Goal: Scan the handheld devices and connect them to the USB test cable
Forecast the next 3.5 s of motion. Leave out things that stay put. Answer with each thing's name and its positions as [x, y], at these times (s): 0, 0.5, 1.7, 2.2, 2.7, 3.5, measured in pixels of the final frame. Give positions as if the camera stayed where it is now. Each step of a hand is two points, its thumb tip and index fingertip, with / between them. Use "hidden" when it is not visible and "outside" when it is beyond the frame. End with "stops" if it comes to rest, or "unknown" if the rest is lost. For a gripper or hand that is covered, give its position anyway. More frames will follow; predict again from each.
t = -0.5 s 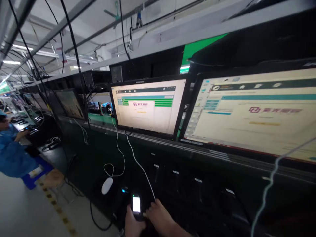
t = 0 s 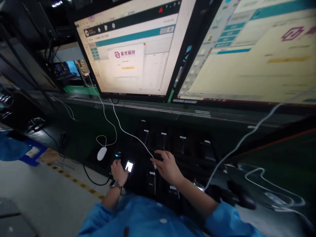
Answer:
black handheld device: [152, 182] [152, 182] [152, 182] [152, 178] [152, 177] [133, 165]
white USB cable: [129, 134] [139, 127] [144, 128] [145, 127] [145, 129] [139, 131]
black barcode scanner with blue light: [118, 159] [116, 160] [117, 152] [117, 158] stops
left hand: [126, 168]/[120, 160] [124, 162]/[124, 165] [122, 153]/[120, 153] [154, 186]/[152, 179] [161, 186]/[155, 178] [146, 172]/[124, 157]
right hand: [156, 161]/[150, 159] [170, 156]/[164, 153] [176, 163]/[169, 158] [175, 161]/[170, 155] [165, 166]/[163, 164] [148, 172]/[145, 171]

